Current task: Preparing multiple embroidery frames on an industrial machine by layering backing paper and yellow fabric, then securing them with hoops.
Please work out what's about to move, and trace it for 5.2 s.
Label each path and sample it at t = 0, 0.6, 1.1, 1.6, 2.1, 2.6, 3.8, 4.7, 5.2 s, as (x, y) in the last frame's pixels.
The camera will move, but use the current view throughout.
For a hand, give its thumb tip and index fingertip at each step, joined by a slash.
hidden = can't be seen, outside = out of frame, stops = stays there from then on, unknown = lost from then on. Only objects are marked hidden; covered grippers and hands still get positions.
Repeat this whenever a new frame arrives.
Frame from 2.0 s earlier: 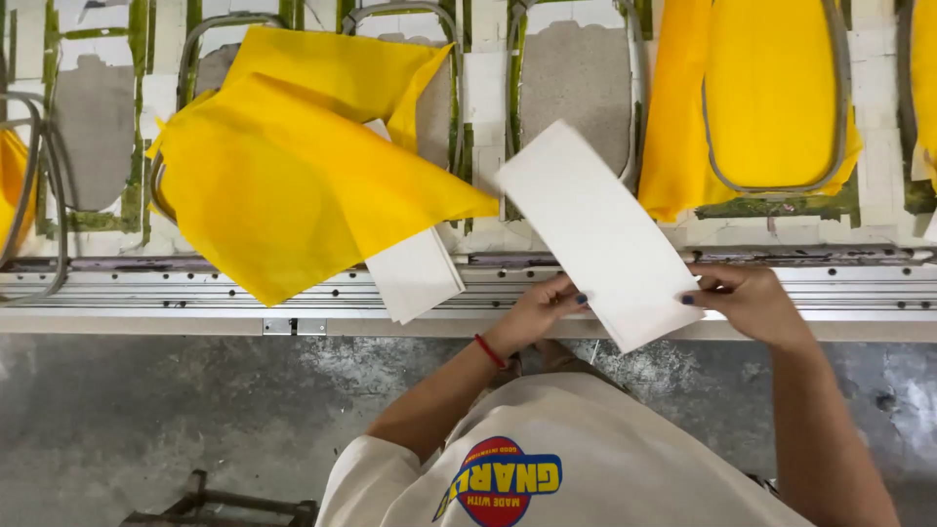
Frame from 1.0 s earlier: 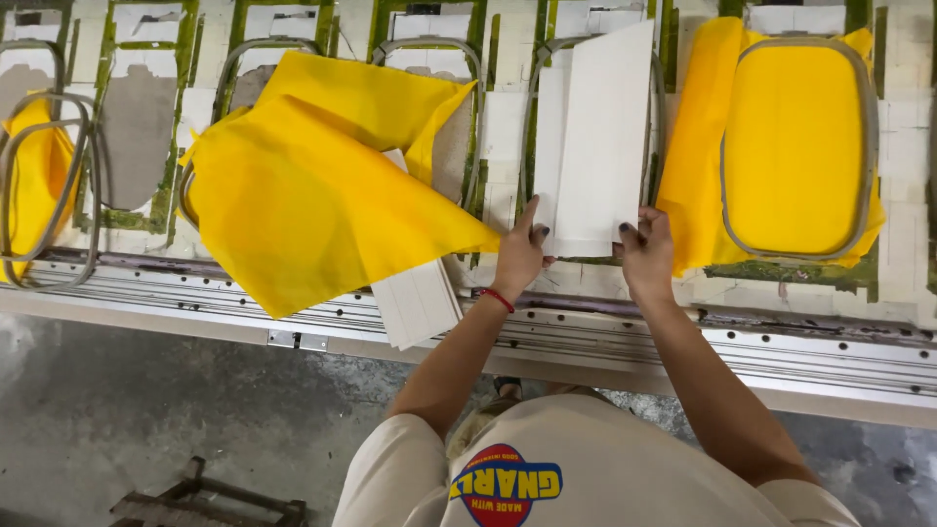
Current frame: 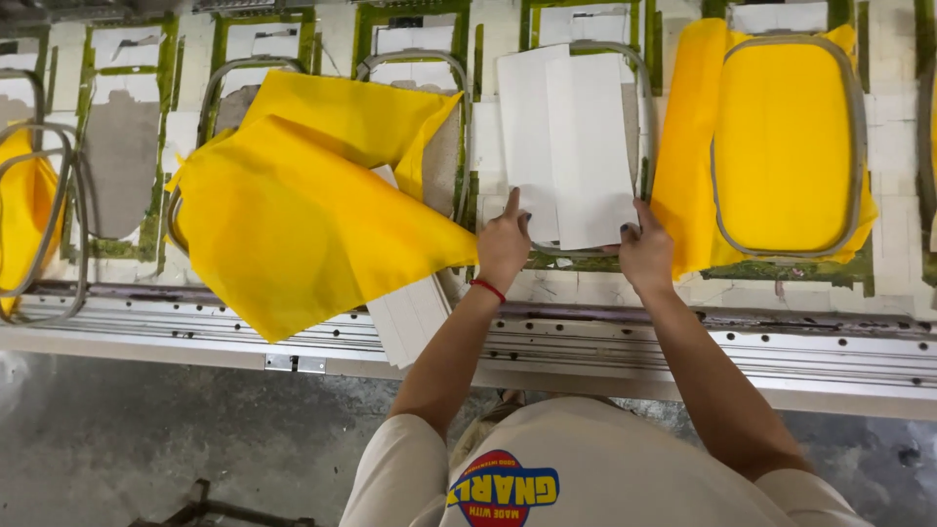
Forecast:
narrow white backing strips: hidden hidden hidden hidden hidden hidden outside outside (781, 317)
long white backing strip: hidden hidden hidden hidden hidden hidden outside outside (774, 314)
left hand: (524, 216)/(517, 188) (521, 221)/(518, 189) (523, 221)/(519, 190) (519, 225)/(492, 194) (506, 240)/(499, 205) (502, 242)/(506, 207) (550, 311)/(556, 286) (652, 373)/(650, 343) (622, 397)/(621, 370)
right hand: (625, 230)/(633, 202) (640, 231)/(647, 198) (632, 231)/(644, 201) (641, 257)/(644, 228) (639, 251)/(636, 228) (645, 242)/(647, 229) (911, 330)/outside outside (873, 342)/(827, 291)

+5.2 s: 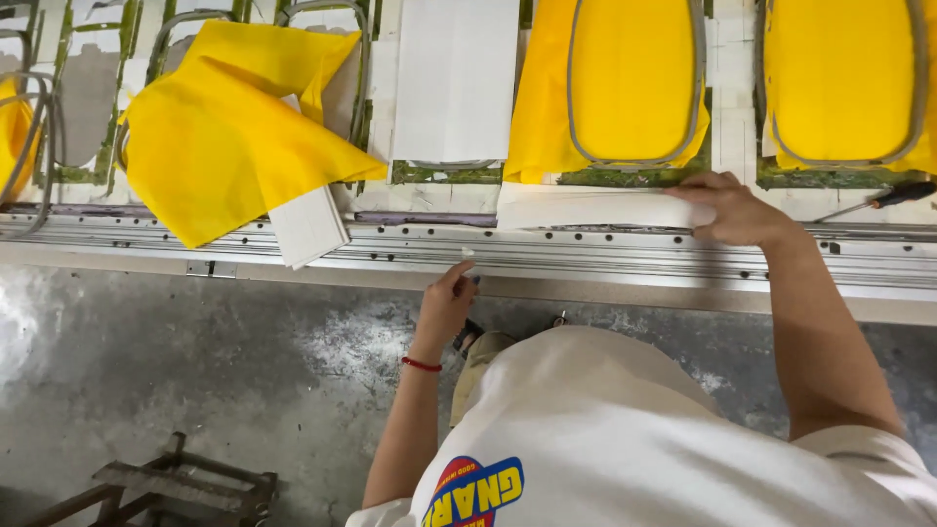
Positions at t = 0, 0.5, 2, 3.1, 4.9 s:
narrow white backing strips: (608, 208) (556, 224) (443, 68) (430, 61) (334, 56)
yellow fabric sheet: (234, 149) (234, 149) (234, 149) (234, 149) outside
left hand: (470, 284)/(474, 264) (554, 290)/(553, 240) (409, 107)/(409, 90) (401, 116)/(398, 103) outside
right hand: (698, 234)/(661, 191) (626, 272)/(612, 200) (493, 137)/(498, 116) (487, 135)/(487, 111) outside

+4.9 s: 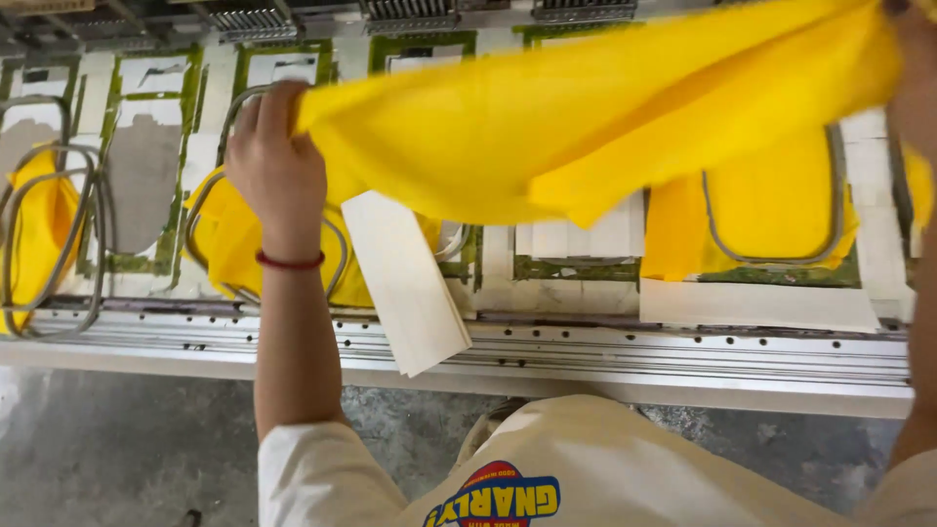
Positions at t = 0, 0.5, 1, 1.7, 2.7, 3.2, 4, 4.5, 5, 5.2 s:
yellow fabric sheet: (586, 117) (696, 61) (718, 112) (668, 172) stops
gray embroidery hoop: (266, 234) (266, 234) (266, 234) (266, 234) (266, 234) (273, 238) (235, 171) (595, 157) (581, 167) (582, 162)
left hand: (266, 127)/(305, 87) outside (458, 164)/(485, 139) (491, 251)/(508, 228) (379, 254)/(362, 241) (283, 303)/(267, 311) (249, 249)/(242, 235) (523, 214)/(518, 197) (522, 218)/(516, 196) (524, 193)/(520, 166)

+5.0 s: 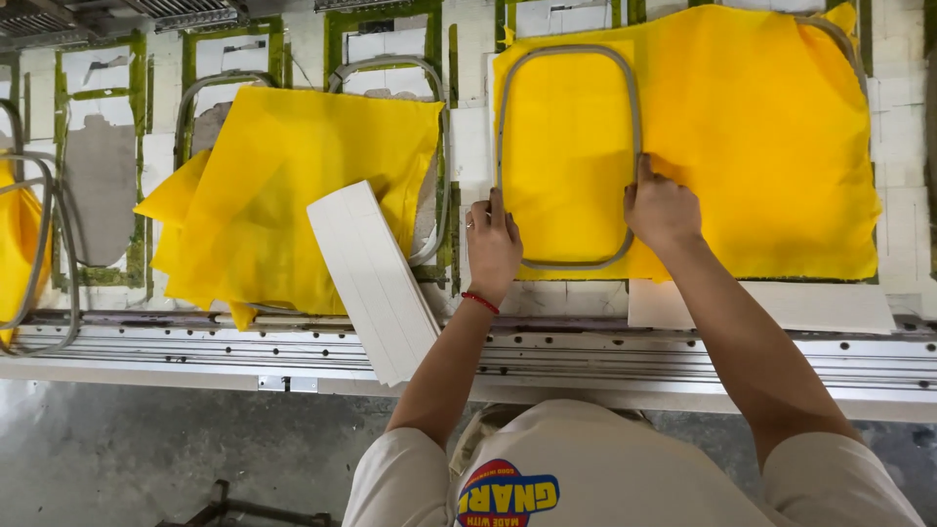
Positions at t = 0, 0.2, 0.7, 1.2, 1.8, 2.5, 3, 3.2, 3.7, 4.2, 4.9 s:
left hand: (506, 214)/(497, 189) (506, 188)/(500, 157) (505, 112)/(505, 85) (508, 124)/(510, 86) (500, 118)/(503, 107) (503, 133)/(504, 113) (505, 145)/(503, 121) (502, 145)/(502, 132) (511, 149)/(502, 126) (529, 160)/(503, 130) (571, 197)/(555, 146)
right hand: (633, 189)/(647, 155) (632, 158)/(642, 124) (622, 101)/(632, 65) (633, 110)/(628, 68) (637, 100)/(632, 84) (635, 115)/(629, 100) (623, 124)/(630, 103) (628, 123)/(630, 112) (605, 134)/(629, 109) (585, 155)/(627, 117) (568, 181)/(588, 138)

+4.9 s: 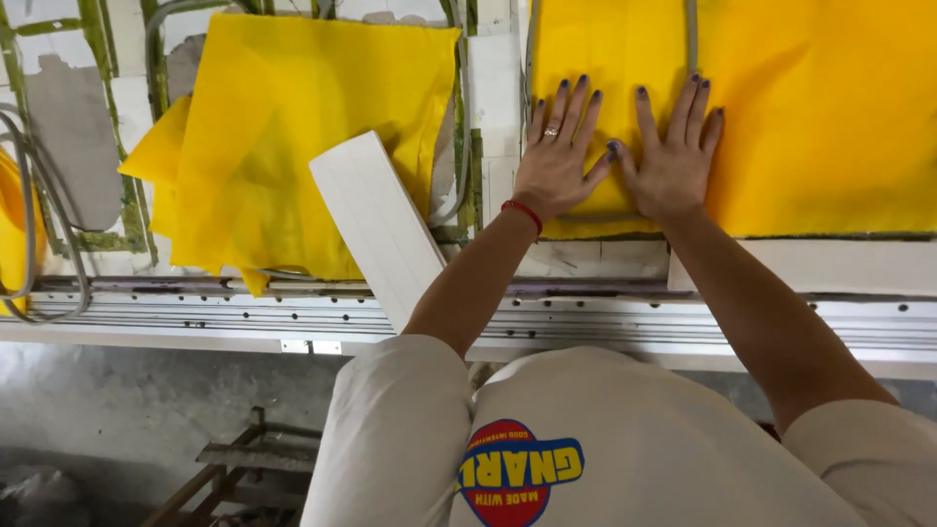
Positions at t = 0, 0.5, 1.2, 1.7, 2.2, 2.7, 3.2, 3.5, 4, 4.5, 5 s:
yellow fabric sheet: (729, 105) (729, 105) (729, 105) (736, 98) (729, 91) (728, 92) (729, 93) (726, 93) (732, 89) (766, 90) (745, 87)
gray embroidery hoop: (611, 91) (611, 83) (609, 89) (598, 105) (596, 100) (594, 104) (593, 105) (592, 104) (596, 96) (589, 89) (589, 89)
left hand: (613, 156)/(598, 94) (608, 142)/(605, 94) (566, 14)/outside outside outside outside outside outside/(521, 8) outside/(534, 10) (640, 60)/(647, 25) outside
right hand: (613, 140)/(640, 84) (616, 141)/(636, 87) (669, 10)/outside outside outside outside outside outside outside (883, 153)/(918, 136) (838, 186)/(838, 178)

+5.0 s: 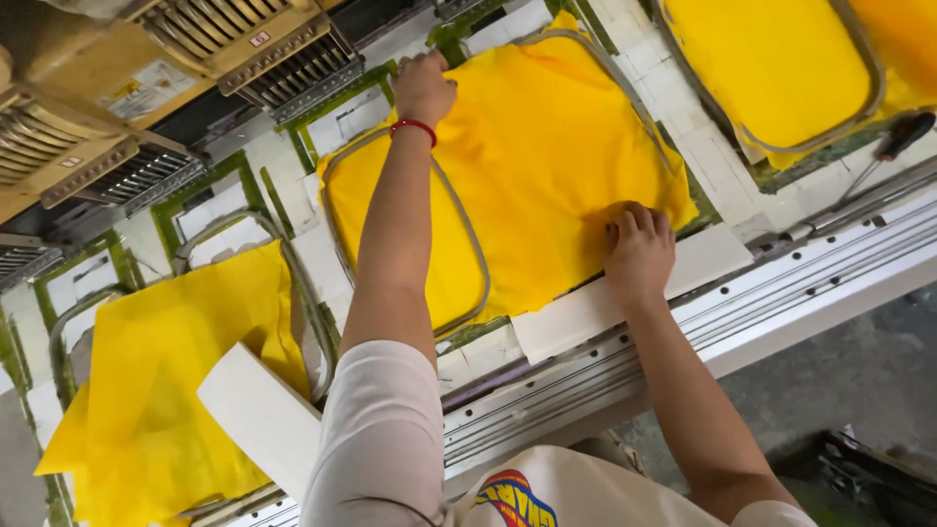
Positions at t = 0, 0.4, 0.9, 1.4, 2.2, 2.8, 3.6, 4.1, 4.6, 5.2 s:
yellow fabric sheet: (512, 183) (465, 200) (407, 224) (406, 218) (404, 217) (427, 216) stops
left hand: (454, 79)/(447, 70) (395, 96)/(389, 78) (334, 156)/(337, 128) (351, 132)/(359, 133) (388, 127)/(396, 126) (428, 91)/(432, 98) (403, 101)/(386, 60) (241, 327)/(195, 307) unknown
right hand: (613, 221)/(612, 215) (536, 284)/(524, 274) (510, 297)/(493, 275) (495, 291)/(497, 285) (434, 295)/(474, 236) (507, 254)/(503, 245) (550, 255)/(571, 234) (591, 353)/(606, 327) (581, 442)/(576, 422) (446, 474)/(436, 456)

